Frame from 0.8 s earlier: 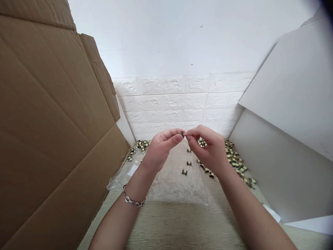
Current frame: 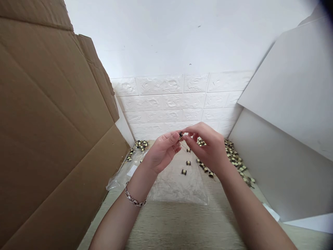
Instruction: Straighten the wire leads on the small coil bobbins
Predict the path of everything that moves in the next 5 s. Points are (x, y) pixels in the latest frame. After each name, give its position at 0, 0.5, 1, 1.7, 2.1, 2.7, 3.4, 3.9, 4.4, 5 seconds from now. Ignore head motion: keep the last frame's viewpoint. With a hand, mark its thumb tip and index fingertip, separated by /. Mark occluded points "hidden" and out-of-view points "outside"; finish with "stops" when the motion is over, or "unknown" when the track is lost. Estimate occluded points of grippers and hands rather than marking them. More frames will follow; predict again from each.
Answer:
small yellow and black coil bobbin: (181, 135) (182, 135) (181, 135) (182, 135) (182, 136) (178, 136) (179, 139) (181, 142) (191, 134) (185, 141)
left hand: (179, 132)/(185, 135) (181, 133)/(185, 133) (183, 134)/(186, 135) (180, 132)/(185, 134) (181, 132)/(188, 138) (174, 129)/(180, 135) (176, 131)/(181, 140) (179, 134)/(185, 141) (182, 135)/(185, 129) (188, 144)/(188, 136)
right hand: (186, 137)/(183, 136) (188, 138)/(182, 137) (189, 138)/(182, 137) (188, 138)/(184, 138) (189, 139)/(185, 140) (188, 140)/(186, 138) (188, 141)/(182, 136) (188, 142)/(181, 139) (194, 127)/(194, 131) (181, 133)/(182, 136)

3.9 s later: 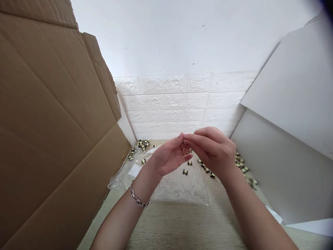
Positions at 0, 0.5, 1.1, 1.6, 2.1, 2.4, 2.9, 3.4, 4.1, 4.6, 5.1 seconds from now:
small yellow and black coil bobbin: (184, 142) (194, 134) (188, 141) (184, 138) (188, 138) (182, 134) (179, 132) stops
left hand: (182, 134)/(187, 141) (185, 135)/(187, 130) (191, 145)/(191, 136) (186, 141)/(186, 132) (192, 144)/(191, 130) (186, 139)/(184, 129) (182, 136)/(181, 127) stops
right hand: (191, 142)/(184, 139) (197, 127)/(197, 131) (184, 133)/(185, 136) (185, 132)/(187, 144) (188, 130)/(191, 140) (188, 128)/(184, 136) (192, 125)/(186, 127) (194, 125)/(191, 127) (194, 127)/(193, 132) stops

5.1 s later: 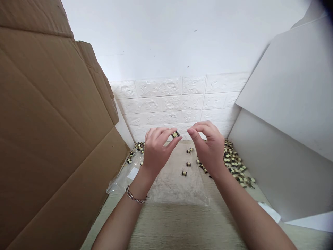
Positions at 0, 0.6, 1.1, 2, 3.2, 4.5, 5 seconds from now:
small yellow and black coil bobbin: (175, 135) (179, 138) (174, 134) (178, 136) (180, 136) (182, 138) (182, 138)
left hand: (180, 139)/(176, 130) (182, 142)/(181, 134) (179, 138)/(176, 130) (182, 141)/(179, 133) (185, 141)/(182, 133) stops
right hand: (189, 130)/(190, 134) (190, 128)/(191, 133) (199, 122)/(195, 122) (184, 132)/(184, 138) (189, 132)/(188, 140) (188, 131)/(192, 138) (188, 131)/(191, 137)

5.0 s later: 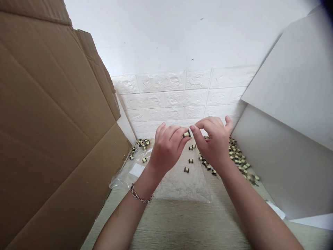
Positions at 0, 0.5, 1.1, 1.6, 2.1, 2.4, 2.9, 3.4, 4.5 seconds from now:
small yellow and black coil bobbin: (186, 134) (185, 134) (184, 132) (184, 132) (185, 133) (185, 133) (187, 134) (186, 134) (176, 131)
left hand: (189, 138)/(188, 131) (189, 138)/(187, 131) (188, 137)/(185, 130) (189, 137)/(186, 130) (190, 137)/(187, 130) (190, 137)/(186, 130) (190, 138)/(188, 131) (189, 137)/(187, 132) (177, 133)/(178, 131)
right hand: (192, 126)/(195, 133) (192, 126)/(196, 134) (191, 127)/(191, 133) (192, 127)/(191, 132) (192, 127)/(191, 132) (192, 127)/(192, 132) (192, 127)/(196, 134) (193, 126)/(194, 132) (178, 140)/(179, 143)

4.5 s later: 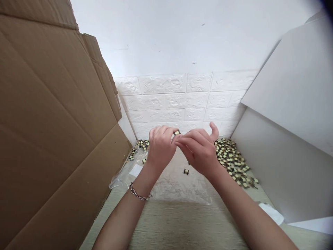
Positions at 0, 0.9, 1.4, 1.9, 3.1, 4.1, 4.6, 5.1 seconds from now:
small yellow and black coil bobbin: (177, 133) (183, 134) (182, 136) (182, 137) (181, 132) (178, 130) (182, 134) (184, 138)
left hand: (178, 134)/(178, 132) (182, 133)/(187, 137) (183, 136)/(186, 139) (184, 137)/(185, 140) (181, 135)/(180, 132) (183, 133)/(181, 128) (183, 136)/(184, 133) (183, 136)/(189, 139)
right hand: (179, 142)/(180, 145) (188, 134)/(184, 134) (187, 136)/(184, 137) (187, 137)/(185, 139) (185, 134)/(183, 143) (187, 134)/(187, 143) (190, 135)/(191, 145) (195, 133)/(197, 141)

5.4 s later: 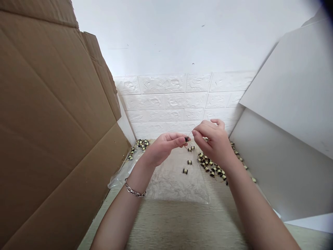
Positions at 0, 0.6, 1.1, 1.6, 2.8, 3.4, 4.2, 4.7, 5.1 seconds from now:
small yellow and black coil bobbin: (187, 139) (186, 139) (183, 135) (182, 133) (184, 137) stops
left hand: (186, 139)/(190, 141) (187, 140)/(190, 142) (183, 134)/(186, 136) (179, 130)/(186, 132) (185, 136)/(189, 138) (180, 131)/(185, 134) stops
right hand: (195, 132)/(196, 139) (190, 136)/(194, 143) (190, 134)/(195, 143) (197, 132)/(197, 134) (191, 136)/(187, 137) (191, 133)/(188, 129) (192, 131)/(190, 136) stops

